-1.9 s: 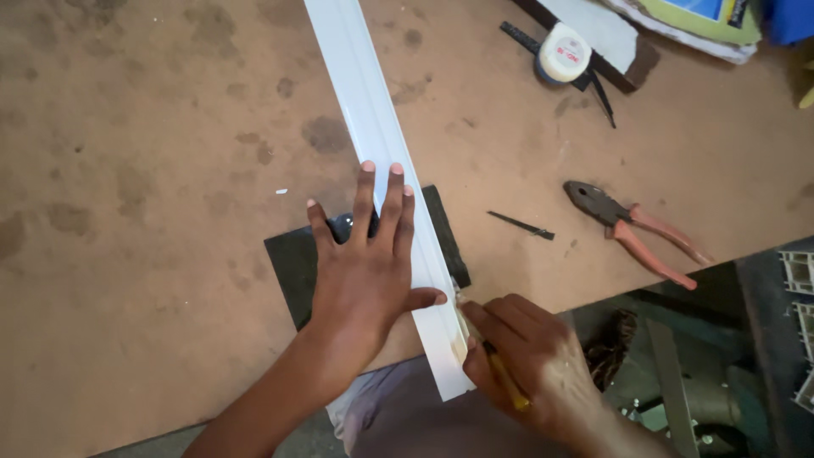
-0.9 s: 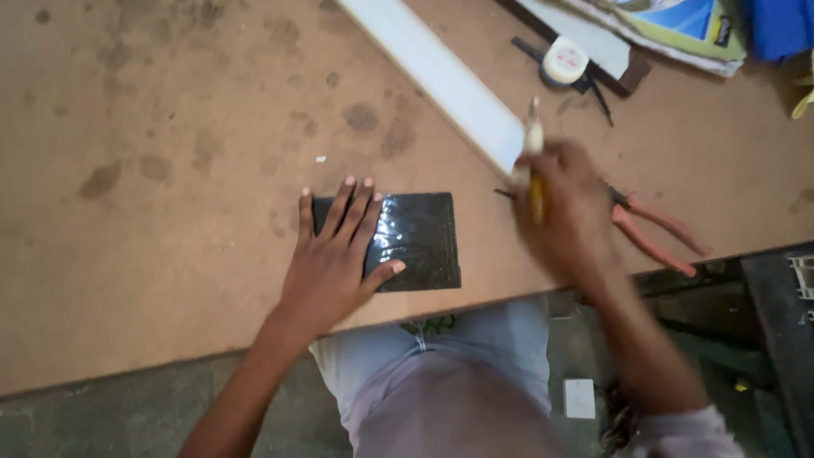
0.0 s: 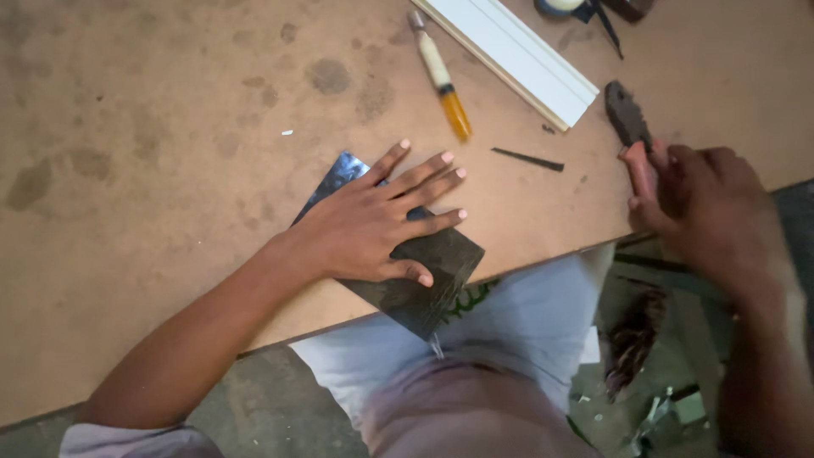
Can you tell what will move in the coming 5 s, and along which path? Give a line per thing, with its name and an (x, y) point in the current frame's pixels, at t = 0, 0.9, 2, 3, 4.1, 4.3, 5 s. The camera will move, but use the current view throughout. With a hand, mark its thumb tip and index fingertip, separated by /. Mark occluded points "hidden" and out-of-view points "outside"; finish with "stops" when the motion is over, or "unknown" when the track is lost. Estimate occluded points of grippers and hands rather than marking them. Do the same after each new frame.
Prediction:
dark glass sheet: (388, 244) (396, 253) (390, 262) (395, 254) stops
red-handled pliers: (642, 159) (519, 376) (520, 391) (509, 395) (495, 392) (488, 389) (483, 392)
left hand: (432, 286)/(462, 214) (443, 294)/(480, 237) (437, 302)/(472, 245) stops
right hand: (637, 205)/(675, 152) (544, 434)/(494, 382) (550, 437)/(514, 412) (540, 446)/(498, 366) (522, 444)/(484, 365) (503, 420)/(479, 354) (487, 419)/(459, 355)

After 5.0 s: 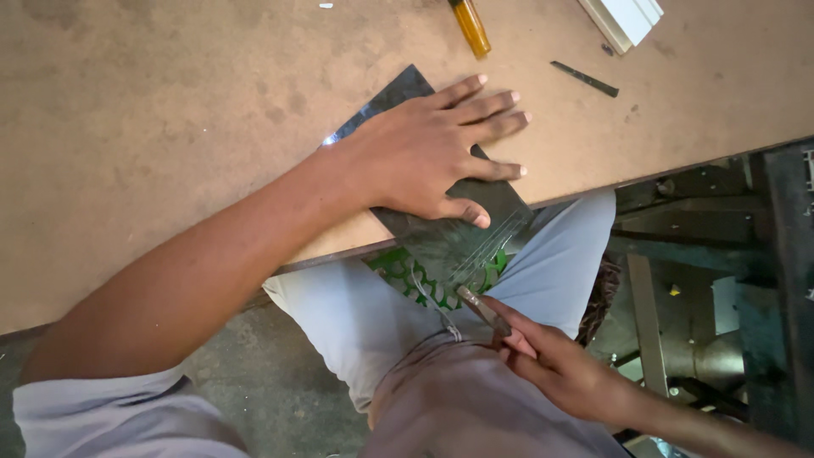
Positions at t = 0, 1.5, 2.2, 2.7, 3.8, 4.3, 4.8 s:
red-handled pliers: (509, 333) (617, 185) (565, 288) (507, 332) (503, 332) (560, 300) (578, 271)
thin dark glass strip: hidden (629, 99) (604, 121) stops
thin dark glass strip: hidden hidden hidden hidden (491, 250) (559, 213) (633, 94)
left hand: (483, 230)/(521, 173) (477, 225)/(513, 153) stops
right hand: (510, 361)/(480, 298) (616, 198)/(606, 200) (574, 318)/(542, 268) (516, 358)/(494, 287) (505, 361)/(474, 292) (555, 331)/(539, 289) (570, 295)/(550, 232)

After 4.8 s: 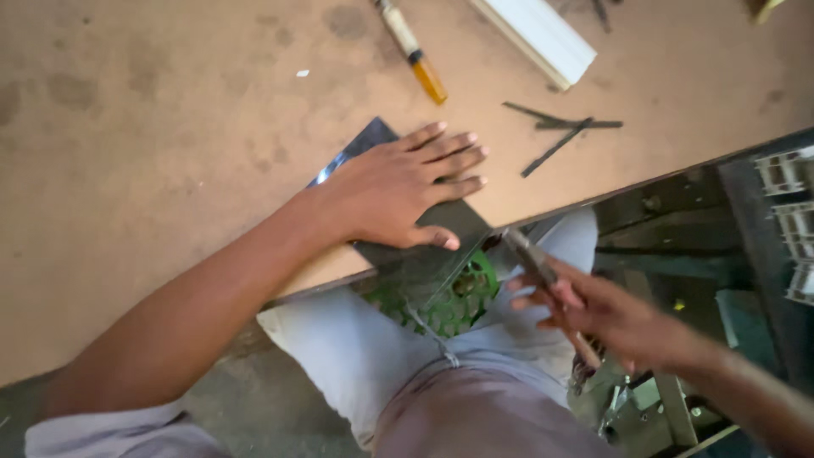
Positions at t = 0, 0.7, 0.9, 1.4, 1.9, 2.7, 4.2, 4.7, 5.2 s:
dark glass sheet: (399, 214) (402, 210) (402, 209) (402, 210) (396, 211) (390, 206) (385, 191) (382, 185) (378, 171)
red-handled pliers: (553, 286) (489, 348) (487, 347) (485, 349) (491, 355) (594, 310) (641, 384) (660, 369) (659, 153)
thin dark glass strip: hidden hidden hidden hidden (471, 274) (568, 121) stops
left hand: (454, 249)/(479, 182) (456, 249)/(481, 179) (455, 249)/(480, 180) (456, 251)/(482, 181) (453, 253)/(479, 182) (449, 227)/(465, 153) (444, 195)/(451, 114) (438, 177)/(429, 84) (419, 138)/(381, 58)
right hand: (547, 310)/(525, 252) (493, 378)/(464, 309) (489, 376)/(461, 308) (489, 382)/(451, 310) (501, 386)/(463, 315) (591, 338)/(578, 285) (692, 395)/(687, 351) (738, 363)/(732, 298) (642, 172)/(672, 97)

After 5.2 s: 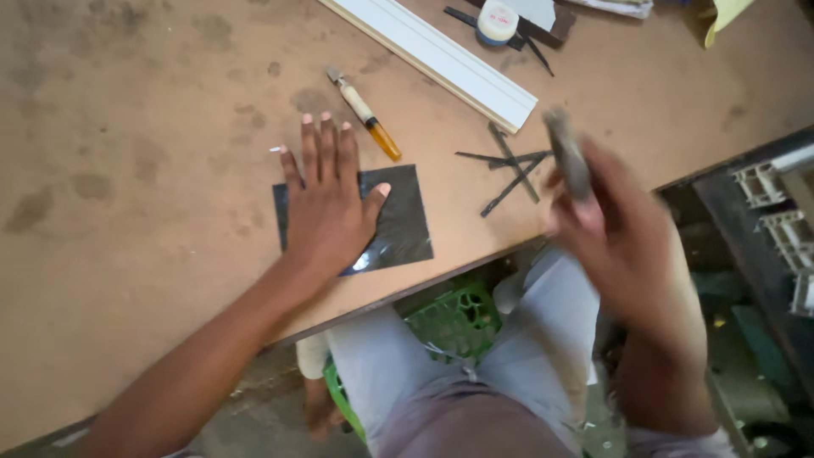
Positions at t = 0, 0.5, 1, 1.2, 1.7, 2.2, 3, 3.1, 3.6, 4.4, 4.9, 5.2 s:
long white plastic profile: (407, 41) (407, 41) outside outside (337, 46) (331, 91) (347, 96) (347, 96) (342, 89) (346, 97) (352, 104) (353, 103)
dark glass sheet: (354, 223) (370, 221) (366, 228) (368, 227) (369, 227) (375, 240) (375, 253) (375, 253) (371, 227) (367, 231) (374, 234) (372, 235)
glass cutter with amber handle: (364, 114) (364, 114) (364, 114) (364, 114) (364, 114) (364, 114) (381, 137) (456, 144) (516, 255) (471, 289) (524, 296) (549, 272)
red-handled pliers: (581, 191) (588, 97) (588, 106) stops
left hand: (385, 191)/(342, 128) (370, 195)/(330, 125) (365, 209)/(359, 153) (364, 204)/(358, 153) (367, 203)/(346, 148) (339, 197)/(277, 137) (595, 398)/(627, 366) (466, 273)/(457, 228) (426, 233)/(380, 153) (429, 241)/(378, 165) (445, 258)/(395, 177) (447, 259)/(392, 179)
right hand: (562, 212)/(578, 143) (559, 100)/(567, 70) (482, 116)/(485, 61) (469, 134)/(474, 73) (420, 193)/(421, 153) (367, 200)/(369, 168) (382, 109)/(353, 105) (451, 146)/(427, 118) (496, 247)/(490, 228) (430, 293)/(448, 255) (488, 281)/(495, 239) (517, 250)/(516, 236)

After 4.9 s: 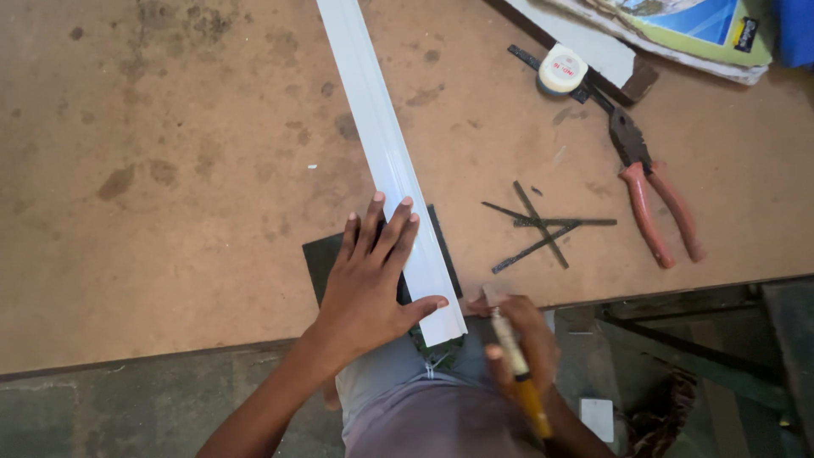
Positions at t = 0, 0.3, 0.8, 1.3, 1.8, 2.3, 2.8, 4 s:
long white plastic profile: (382, 145) (383, 144) (381, 148) (371, 149) (361, 145) (351, 144) (347, 144) (335, 147)
glass cutter with amber handle: (516, 363) (552, 344) (537, 302) (483, 267) (471, 242) (468, 240) (465, 242) (463, 245)
right hand: (481, 339)/(498, 300) (520, 316)/(525, 299) (514, 303)/(495, 273) (457, 266)/(459, 235) (441, 246)/(441, 213) (437, 240)/(435, 209) stops

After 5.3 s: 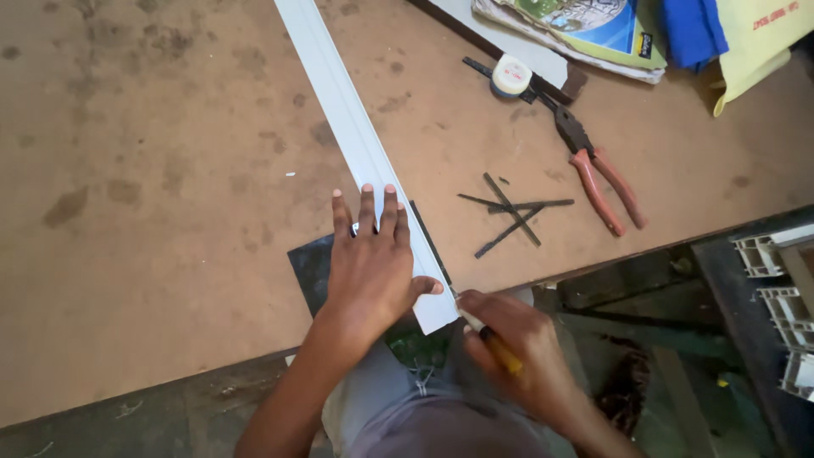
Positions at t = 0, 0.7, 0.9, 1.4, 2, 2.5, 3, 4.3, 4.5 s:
long white plastic profile: (360, 142) (360, 145) (369, 137) (395, 44) (473, 153) stops
dark glass sheet: (369, 267) (363, 269) (370, 276) (364, 276) (381, 268) (385, 277) (386, 278) (393, 281) (393, 281)
glass cutter with amber handle: (487, 336) (455, 276) (454, 275) (511, 138) (457, 147) stops
red-handled pliers: (591, 163) (591, 163) (591, 163) (591, 163) (595, 166) (629, 230) (542, 398) (471, 424) (470, 423)
left hand: (439, 289)/(396, 203) (394, 258)/(350, 207) (395, 265)/(357, 206) (408, 248)/(390, 169) (433, 279)/(450, 209) (439, 290)/(449, 219) (441, 290)/(451, 220) (447, 295)/(454, 220) (447, 295)/(454, 220)
right hand: (472, 333)/(467, 300) (427, 293)/(445, 263) (435, 288)/(445, 262) (503, 150)/(482, 128) (555, 171)/(585, 109) (623, 243)/(608, 232) (542, 436)/(512, 420) outside/(447, 446) outside/(447, 446)

